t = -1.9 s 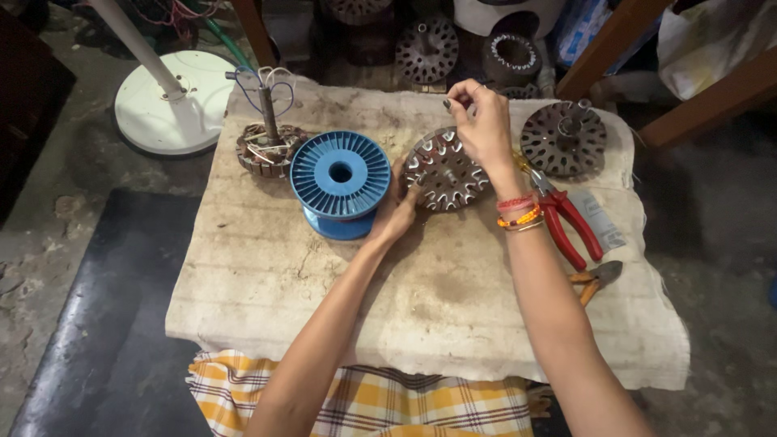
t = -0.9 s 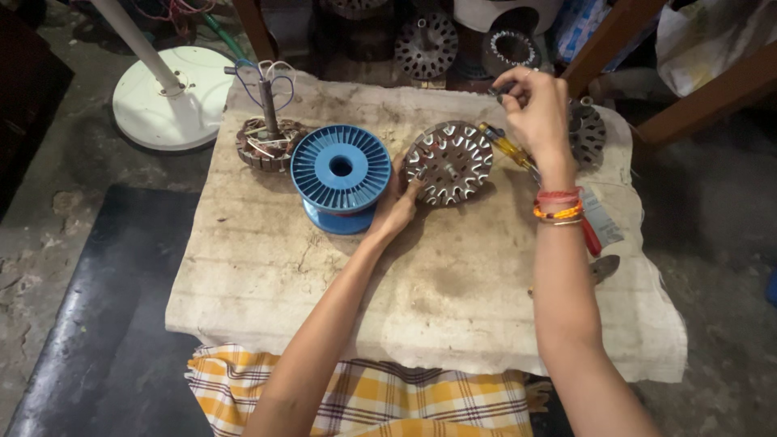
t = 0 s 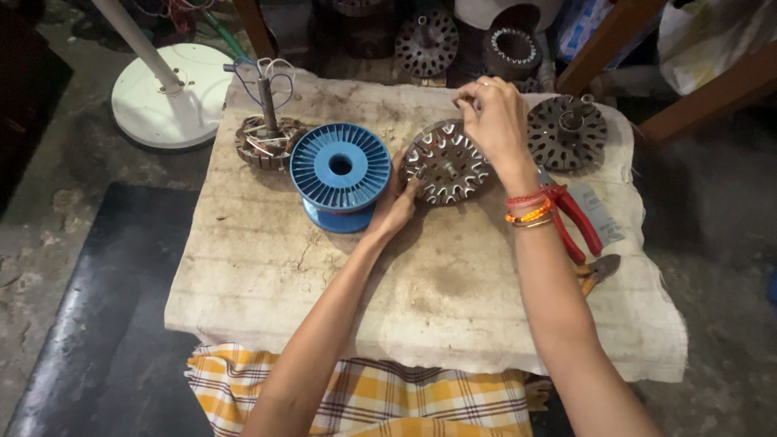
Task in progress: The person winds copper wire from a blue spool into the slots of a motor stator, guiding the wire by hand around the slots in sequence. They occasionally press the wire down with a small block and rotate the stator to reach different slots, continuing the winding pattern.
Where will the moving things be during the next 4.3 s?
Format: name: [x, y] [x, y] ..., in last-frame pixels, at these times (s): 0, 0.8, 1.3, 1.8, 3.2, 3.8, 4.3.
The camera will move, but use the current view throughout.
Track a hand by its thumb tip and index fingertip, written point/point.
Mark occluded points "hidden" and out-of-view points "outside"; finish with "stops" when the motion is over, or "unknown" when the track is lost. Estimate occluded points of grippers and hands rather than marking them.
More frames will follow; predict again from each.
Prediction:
small dark block: [461, 104] [489, 98] hidden hidden [444, 106] [509, 104] hidden
right hand: [462, 105]/[459, 98] [492, 96]/[481, 94] [479, 109]/[456, 75] [474, 129]/[460, 108] [446, 104]/[439, 103] [514, 102]/[509, 90] [453, 132]/[418, 110]

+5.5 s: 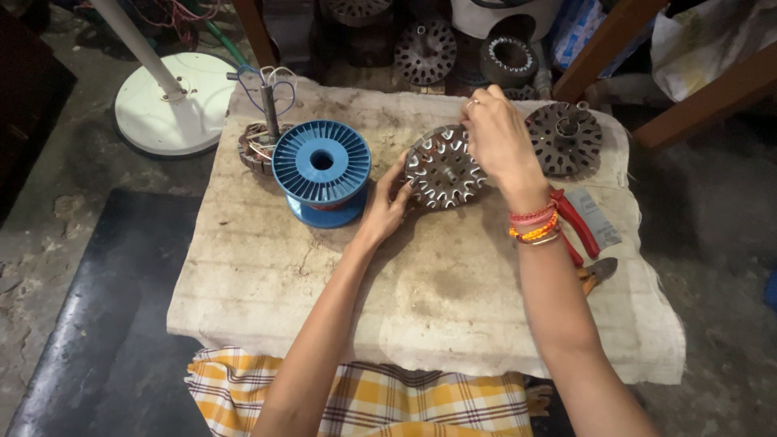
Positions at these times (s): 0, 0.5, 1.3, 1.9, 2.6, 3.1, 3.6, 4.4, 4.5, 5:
small dark block: hidden [463, 110] [443, 114] hidden hidden hidden [469, 116] [440, 124] [448, 132] hidden
right hand: [474, 125]/[467, 120] [466, 109]/[465, 105] [445, 115]/[437, 113] [511, 94]/[509, 63] [476, 142]/[443, 125] [456, 113]/[456, 107] [477, 111]/[471, 106] [447, 122]/[444, 117] [450, 133]/[445, 126] [530, 100]/[522, 91]

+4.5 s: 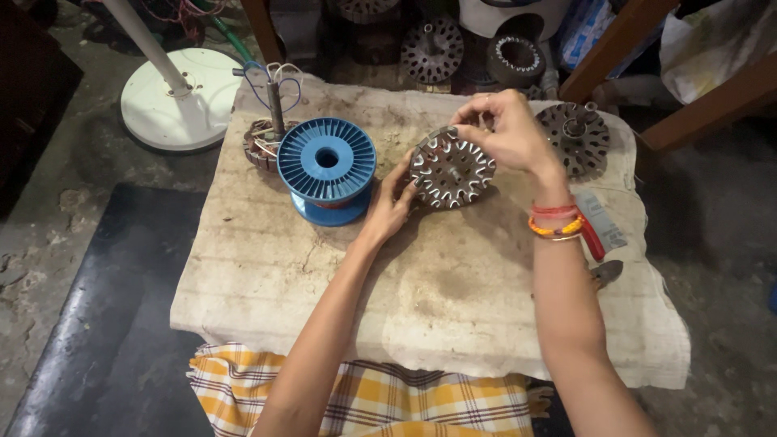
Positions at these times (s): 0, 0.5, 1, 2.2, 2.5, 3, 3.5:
small dark block: [453, 131] hidden hidden [447, 119] [446, 131] [482, 131] hidden
right hand: [455, 132]/[451, 125] [537, 100]/[528, 91] [482, 129]/[473, 117] [450, 116]/[446, 110] [452, 126]/[448, 120] [489, 133]/[480, 128] [513, 117]/[497, 94]

